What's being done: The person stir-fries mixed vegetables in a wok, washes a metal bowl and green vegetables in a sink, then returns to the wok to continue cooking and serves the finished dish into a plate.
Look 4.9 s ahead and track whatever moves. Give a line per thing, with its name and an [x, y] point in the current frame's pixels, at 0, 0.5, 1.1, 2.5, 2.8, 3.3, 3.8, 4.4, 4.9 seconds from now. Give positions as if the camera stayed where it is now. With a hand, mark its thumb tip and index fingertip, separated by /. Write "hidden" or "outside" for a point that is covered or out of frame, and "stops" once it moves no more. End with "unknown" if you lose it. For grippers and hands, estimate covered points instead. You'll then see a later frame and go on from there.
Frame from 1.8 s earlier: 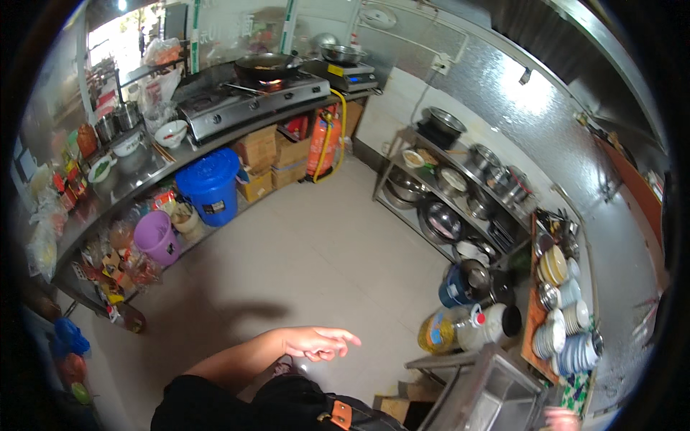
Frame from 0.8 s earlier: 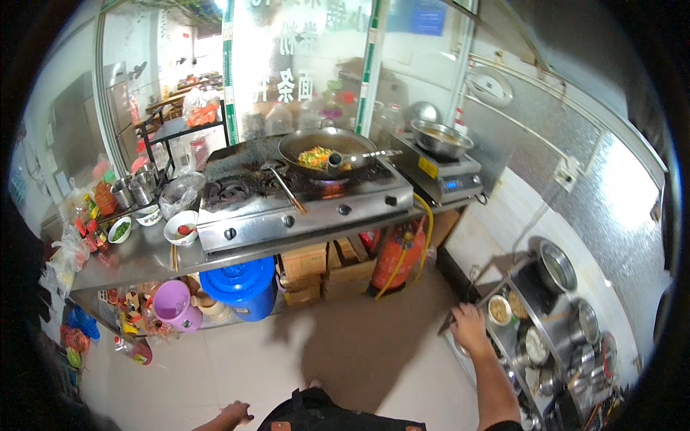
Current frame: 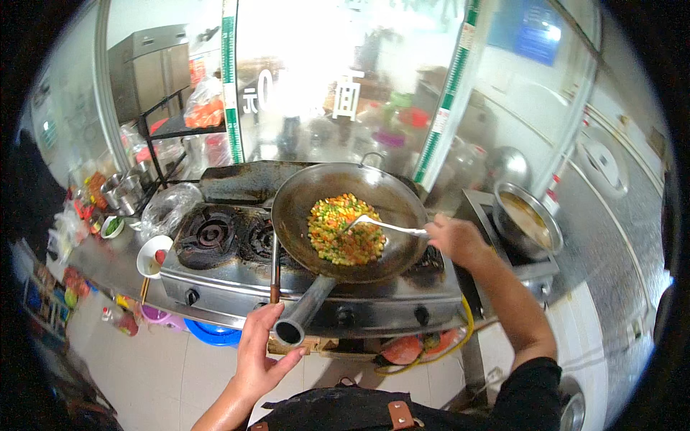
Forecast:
long metal spatula: [386, 225] [379, 198] [360, 189] [382, 235] [351, 190] [383, 225] [328, 208] [414, 244] [397, 269]
left hand: [302, 350]/[282, 308] [321, 338]/[303, 310] [334, 336]/[322, 316] [344, 337]/[330, 314] [349, 339]/[335, 315] [347, 338]/[334, 315] [346, 340]/[334, 316] [349, 340]/[337, 314] [284, 379]/[268, 354]
right hand: [432, 243]/[434, 233] [409, 200]/[414, 192] [391, 181]/[396, 183] [411, 213]/[419, 202] [388, 184]/[393, 184] [417, 197]/[423, 191] [365, 203]/[374, 197] [464, 261]/[469, 246] [440, 282]/[438, 270]

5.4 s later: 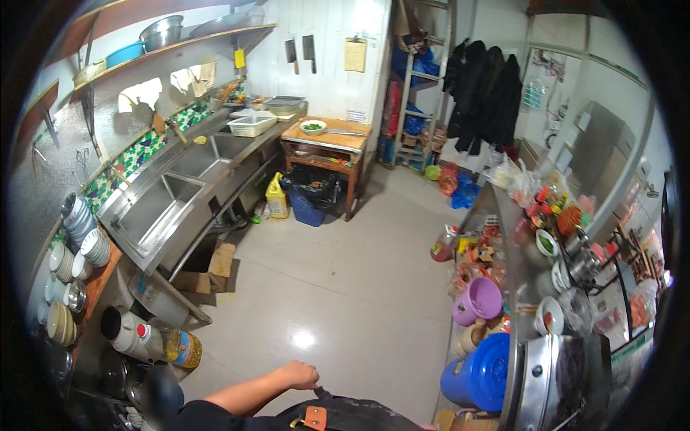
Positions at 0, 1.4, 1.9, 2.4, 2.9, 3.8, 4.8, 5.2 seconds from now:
long green stalk: hidden hidden hidden hidden [516, 169] [531, 189] stops
clear plastic bag with purple-red food: hidden hidden hidden hidden hidden [535, 183] [528, 201] [535, 179]
empty clear plastic bag: hidden hidden hidden [533, 201] [533, 201] [525, 225] [532, 184] [532, 184]
left hand: [316, 387]/[312, 380] [313, 155]/[314, 155] [315, 156]/[313, 157] [385, 160]/[386, 162] [407, 183]/[406, 187] [525, 182]/[527, 183] [529, 189]/[536, 189] [527, 181]/[540, 183]
right hand: [416, 415]/[417, 409] [398, 305]/[401, 309] [408, 225]/[410, 231] [390, 224]/[392, 232] [494, 203]/[509, 203] [526, 220]/[528, 220] [527, 203]/[532, 208] [537, 177]/[540, 180]

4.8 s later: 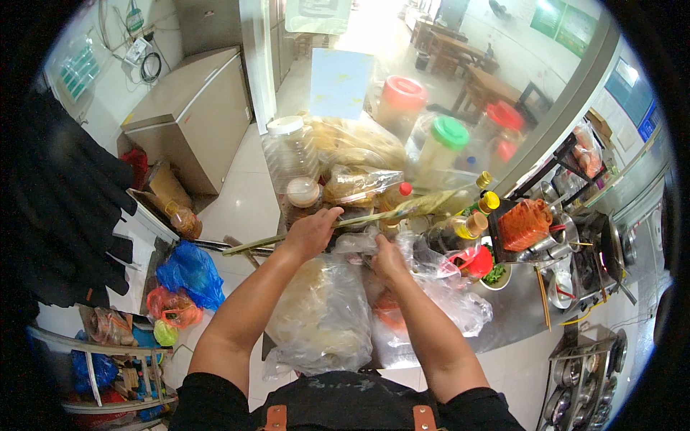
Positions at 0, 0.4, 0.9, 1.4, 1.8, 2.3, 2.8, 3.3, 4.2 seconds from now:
long green stalk: [350, 221] [321, 235] stops
clear plastic bag with purple-red food: [356, 244] [372, 242] [363, 307] [356, 306] [327, 271] [239, 399] outside hidden hidden
small plastic bag with brown contents: [384, 264] [387, 267] [391, 288] [395, 306] [398, 318] [328, 343] outside hidden hidden
empty clear plastic bag: [458, 300] [458, 300] [458, 300] [458, 300] [458, 300] [458, 300] hidden hidden [445, 314]
clear plastic bag with cut tomato: [390, 312] [390, 312] [390, 312] [390, 312] [390, 312] hidden hidden hidden [389, 293]
left hand: [331, 231]/[340, 212] [352, 262]/[367, 217] [338, 319]/[348, 294] [341, 303]/[336, 291] [322, 249]/[351, 260] [225, 377]/[242, 357] outside unknown
right hand: [370, 254]/[375, 239] [395, 249]/[399, 237] [386, 330]/[392, 289] [396, 332]/[397, 315] [414, 328]/[418, 314] [352, 349]/[342, 344] outside outside [408, 310]/[410, 298]

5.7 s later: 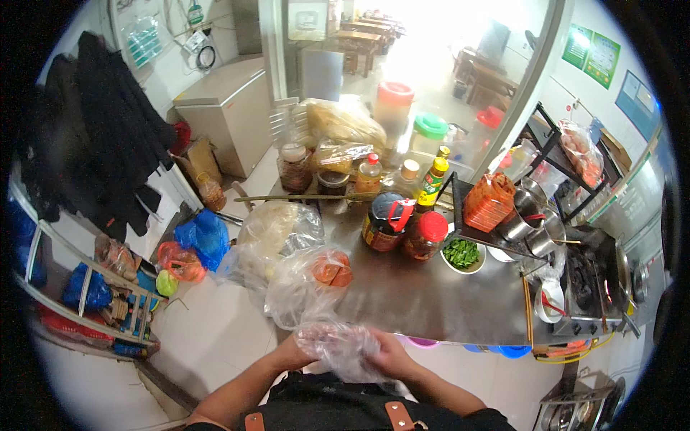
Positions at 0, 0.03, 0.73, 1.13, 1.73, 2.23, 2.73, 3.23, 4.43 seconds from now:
empty clear plastic bag: [343, 348] [346, 346] outside outside hidden hidden hidden hidden hidden
left hand: [337, 352]/[345, 337] [335, 352]/[341, 335] [258, 416]/[254, 404] outside outside [348, 413]/[340, 400] [448, 404]/[442, 396] [500, 390]/[495, 385] [624, 344]/[632, 332]
right hand: [355, 346]/[349, 335] [354, 337]/[350, 328] [262, 430]/[238, 430] outside [301, 421]/[301, 412] outside outside outside [636, 297]/[637, 295]

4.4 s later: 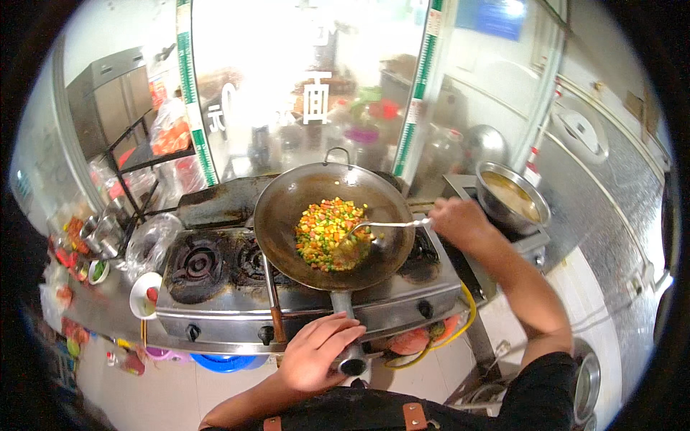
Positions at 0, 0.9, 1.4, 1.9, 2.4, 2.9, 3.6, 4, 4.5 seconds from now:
long metal spatula: [386, 225] [359, 237] [382, 219] [392, 234] [337, 215] [368, 222] [357, 217] [395, 245] [363, 214]
left hand: [355, 363]/[361, 330] [368, 357]/[357, 329] [359, 355]/[351, 329] [369, 353]/[356, 326] [370, 353]/[355, 326] [371, 353]/[357, 326] [373, 351]/[359, 329] [374, 353]/[358, 328] [356, 353]/[343, 328]
right hand: [434, 226]/[438, 221] [385, 217]/[393, 215] [414, 181]/[420, 179] [418, 198]/[420, 185] [380, 199]/[386, 200] [404, 202]/[409, 198] [398, 214]/[405, 207] [444, 242]/[449, 233] [410, 204]/[417, 196]

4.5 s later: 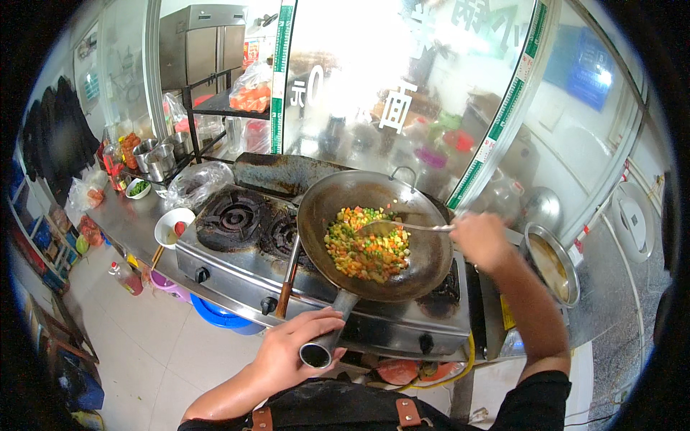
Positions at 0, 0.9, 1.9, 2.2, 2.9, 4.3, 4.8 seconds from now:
long metal spatula: [404, 227] [422, 232] [396, 233] [413, 246] [368, 228] [420, 247] [389, 215]
right hand: [451, 236]/[461, 231] [456, 220]/[462, 211] [441, 221]/[452, 220] [454, 231]/[459, 226] [407, 215]/[411, 218] [465, 269]/[474, 264] [427, 237]/[434, 234]

